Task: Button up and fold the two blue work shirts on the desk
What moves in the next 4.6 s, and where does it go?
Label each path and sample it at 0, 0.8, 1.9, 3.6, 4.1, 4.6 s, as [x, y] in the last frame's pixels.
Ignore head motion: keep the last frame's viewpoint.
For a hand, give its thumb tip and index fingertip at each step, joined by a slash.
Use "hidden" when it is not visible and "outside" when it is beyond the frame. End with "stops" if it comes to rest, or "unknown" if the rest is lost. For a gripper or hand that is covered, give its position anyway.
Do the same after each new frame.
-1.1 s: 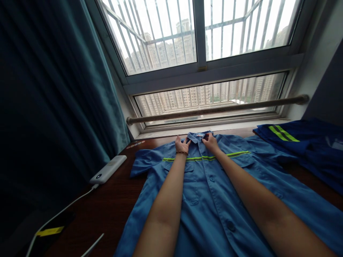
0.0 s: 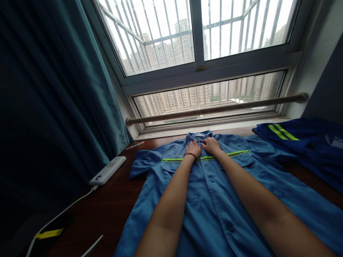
light blue work shirt: [213, 187] [214, 189] [210, 189] [218, 190] stops
left hand: [200, 146]/[197, 140] [211, 147]/[204, 142] [207, 149]/[201, 143] [230, 149]/[223, 142] unknown
right hand: [202, 144]/[203, 142] [241, 142]/[245, 139] unknown

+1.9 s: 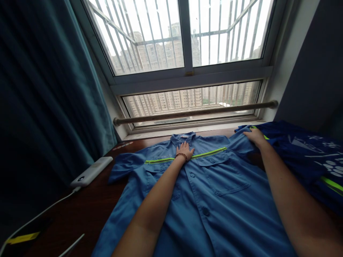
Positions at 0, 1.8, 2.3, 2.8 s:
light blue work shirt: [196, 186] [203, 185] stops
left hand: [194, 148]/[189, 143] [213, 148]/[208, 142] unknown

